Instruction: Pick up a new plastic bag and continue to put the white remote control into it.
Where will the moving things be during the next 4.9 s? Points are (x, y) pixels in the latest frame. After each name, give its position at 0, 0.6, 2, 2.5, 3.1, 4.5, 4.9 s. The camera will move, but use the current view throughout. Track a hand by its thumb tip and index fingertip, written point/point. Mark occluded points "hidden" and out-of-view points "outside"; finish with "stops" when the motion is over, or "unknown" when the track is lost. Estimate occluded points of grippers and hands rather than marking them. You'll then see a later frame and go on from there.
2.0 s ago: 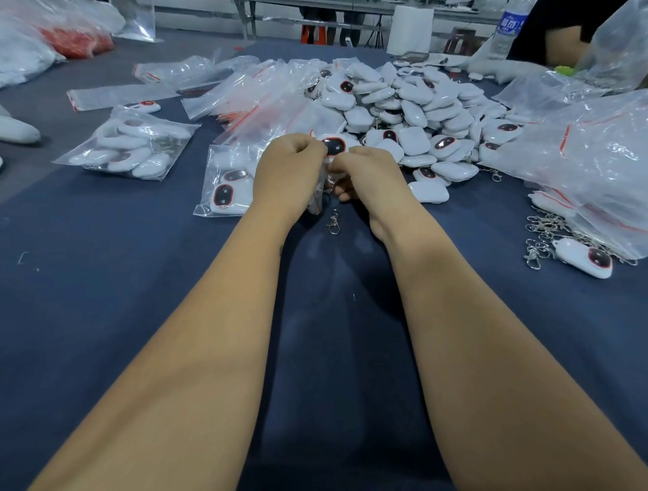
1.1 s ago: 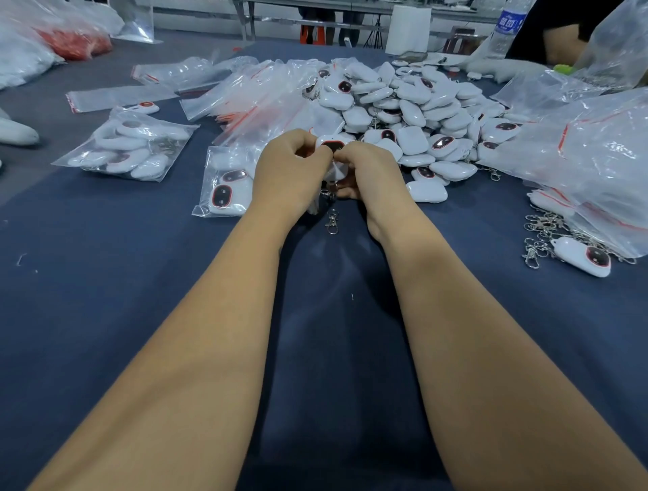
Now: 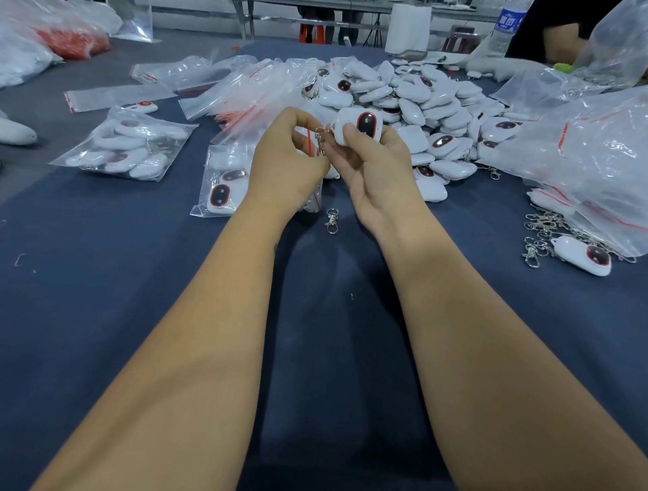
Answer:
clear zip bag with red seal: (236, 179) (235, 178) (225, 187) (235, 182) stops
white keychain remote: (357, 126) (324, 142) hidden hidden hidden hidden hidden
white keychain remote: (430, 190) (430, 190) hidden (343, 167) (347, 154) (337, 153) (335, 161)
left hand: (317, 161)/(324, 131) (311, 144)/(319, 119) (287, 150)/(314, 132) (298, 162)/(330, 149) (311, 155)/(320, 163) (319, 154)/(318, 169) (321, 152)/(321, 169)
right hand: (341, 132)/(348, 127) (314, 154)/(311, 157) (361, 179)/(358, 157) (352, 153)/(343, 144) (329, 167)/(339, 153) (331, 162)/(331, 162) (333, 155)/(329, 152)

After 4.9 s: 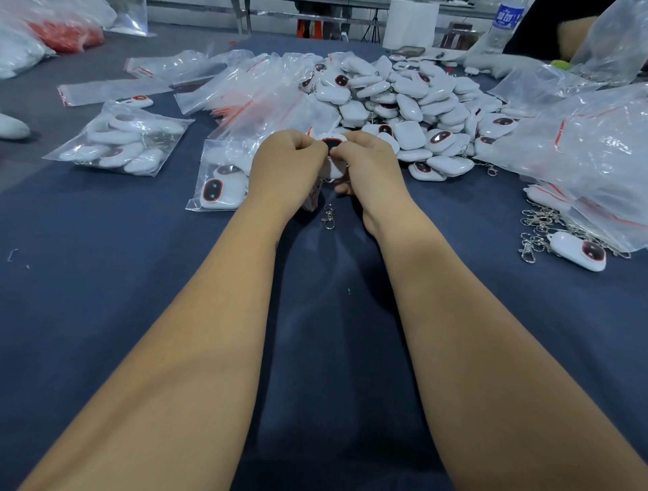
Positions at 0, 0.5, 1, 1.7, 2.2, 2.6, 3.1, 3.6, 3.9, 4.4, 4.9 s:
clear zip bag with red seal: (233, 177) (232, 177) (231, 177) (220, 170) (225, 166) (191, 167) (205, 171) (226, 178) stops
white keychain remote: (332, 156) (331, 154) (333, 151) (319, 141) hidden hidden hidden hidden hidden hidden hidden
white keychain remote: (388, 144) (388, 144) (388, 144) (388, 144) (388, 144) (380, 141) (375, 139) (369, 138) (349, 136) (333, 140) (332, 147)
left hand: (318, 147)/(318, 164) (320, 146)/(317, 160) (320, 144)/(322, 160) (297, 133)/(311, 106) (312, 145)/(331, 137) (248, 129)/(278, 113) (255, 146)/(285, 133) (349, 142)/(352, 106) (345, 139)/(351, 121) (331, 135)/(341, 118) (326, 140)/(339, 119)
right hand: (330, 150)/(326, 147) (329, 153)/(326, 144) (332, 151)/(331, 147) (313, 160)/(316, 148) (317, 183)/(302, 184) (368, 169)/(372, 128) (373, 143)/(367, 171) (345, 149)/(347, 145) (336, 162)/(331, 166) (328, 162)/(324, 162) (334, 151)/(324, 156)

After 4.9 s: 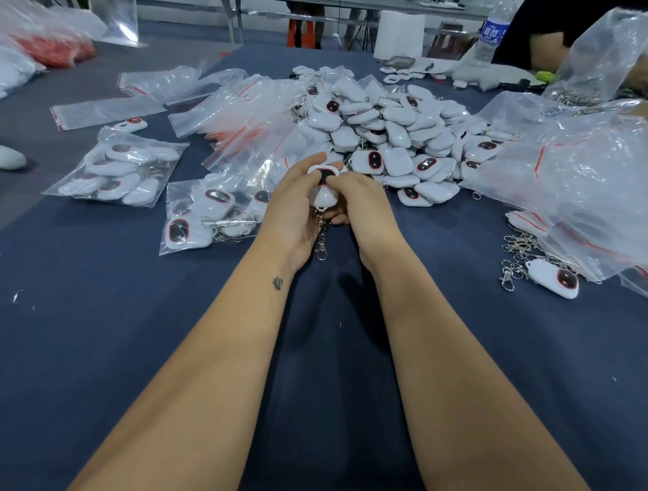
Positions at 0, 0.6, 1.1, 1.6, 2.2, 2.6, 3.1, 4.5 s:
clear zip bag with red seal: (223, 214) (223, 214) (223, 214) (198, 214) (208, 211) (212, 209) (218, 211) (223, 211)
white keychain remote: (324, 186) (325, 189) (330, 185) (352, 177) (329, 172) hidden hidden hidden
white keychain remote: (414, 196) (414, 196) (414, 196) (414, 196) (414, 196) (414, 196) hidden (344, 170)
left hand: (318, 174)/(331, 154) (318, 185)/(335, 165) (324, 182)/(334, 159) (274, 159)/(272, 148) (285, 166)/(290, 140) (293, 166)/(305, 143) (298, 186)/(308, 160) (303, 183)/(317, 178)
right hand: (326, 184)/(317, 189) (329, 178)/(324, 200) (333, 181)/(327, 187) (346, 185)/(347, 176) (317, 174)/(322, 162) (296, 198)/(305, 184) (395, 177)/(401, 155) (325, 182)/(333, 184)

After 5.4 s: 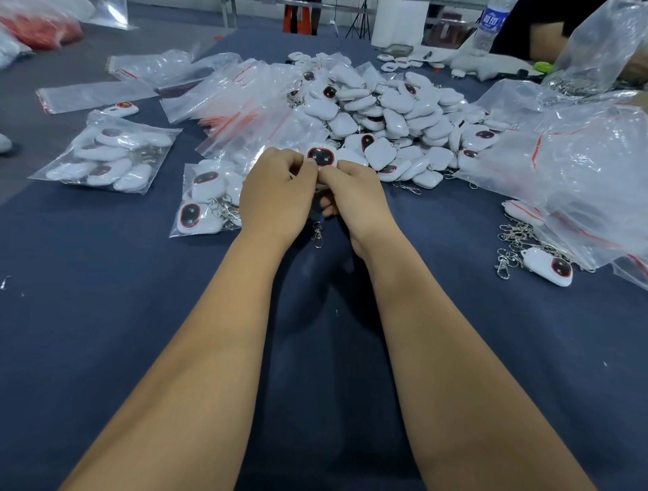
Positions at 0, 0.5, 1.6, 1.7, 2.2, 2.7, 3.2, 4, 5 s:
white keychain remote: (322, 161) (321, 166) (320, 162) (324, 161) (333, 141) hidden hidden hidden hidden
white keychain remote: hidden hidden hidden hidden hidden (307, 178) (329, 177) (336, 153) (325, 156)
left hand: (307, 156)/(315, 170) (309, 160)/(309, 181) (317, 152)/(313, 158) (309, 159)/(309, 148) (294, 149)/(287, 128) (277, 150)/(285, 127) (298, 176)/(314, 164) (300, 178)/(322, 167) (310, 173)/(322, 164)
right hand: (316, 174)/(318, 183) (324, 164)/(322, 164) (323, 164)/(319, 163) (324, 161)/(323, 165) (321, 152)/(332, 143) (287, 178)/(282, 171) (338, 186)/(325, 168) (338, 160)/(331, 168) (326, 177)/(337, 153)

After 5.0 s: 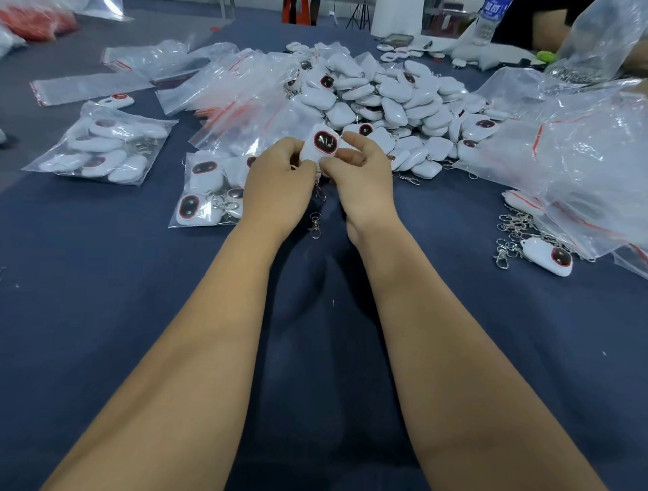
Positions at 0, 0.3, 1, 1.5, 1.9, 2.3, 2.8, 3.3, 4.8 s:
clear zip bag with red seal: (223, 189) (223, 189) (223, 189) (223, 189) (223, 189) (223, 189) (223, 189) (209, 190) (206, 188)
white keychain remote: (322, 146) (313, 151) (320, 157) (323, 162) (321, 163) (321, 163) (328, 152) (343, 148) hidden
left hand: (306, 163)/(319, 155) (304, 169)/(309, 125) (309, 163)/(320, 141) (314, 165)/(321, 145) (316, 159)/(318, 146) (316, 159)/(315, 147) (315, 162)/(317, 135) (300, 165)/(293, 174) (281, 141)/(287, 145)
right hand: (323, 167)/(334, 143) (326, 160)/(322, 144) (315, 163)/(307, 165) (318, 162)/(314, 158) (316, 165)/(312, 166) (323, 173)/(313, 161) (328, 159)/(330, 153) (338, 159)/(349, 147) (289, 190)/(283, 193)

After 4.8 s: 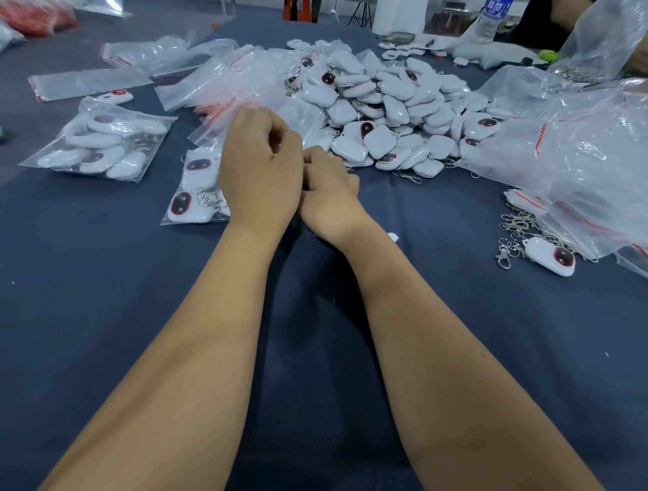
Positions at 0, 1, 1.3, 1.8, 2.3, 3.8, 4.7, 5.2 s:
white keychain remote: hidden (336, 170) (336, 148) (321, 159) (321, 157) (319, 159) (329, 133) hidden
left hand: (282, 138)/(288, 142) (276, 155)/(298, 142) (291, 170)/(311, 145) (293, 163)/(314, 138) (299, 162)/(315, 146) (310, 150)/(309, 155) (281, 136)/(282, 140) (292, 132)/(297, 136)
right hand: (289, 188)/(284, 191) (333, 170)/(336, 163) (355, 140)/(340, 152) (323, 172)/(319, 157) (321, 170)/(319, 157) (324, 168)/(307, 153) (330, 140)/(324, 132) (304, 176)/(303, 200)

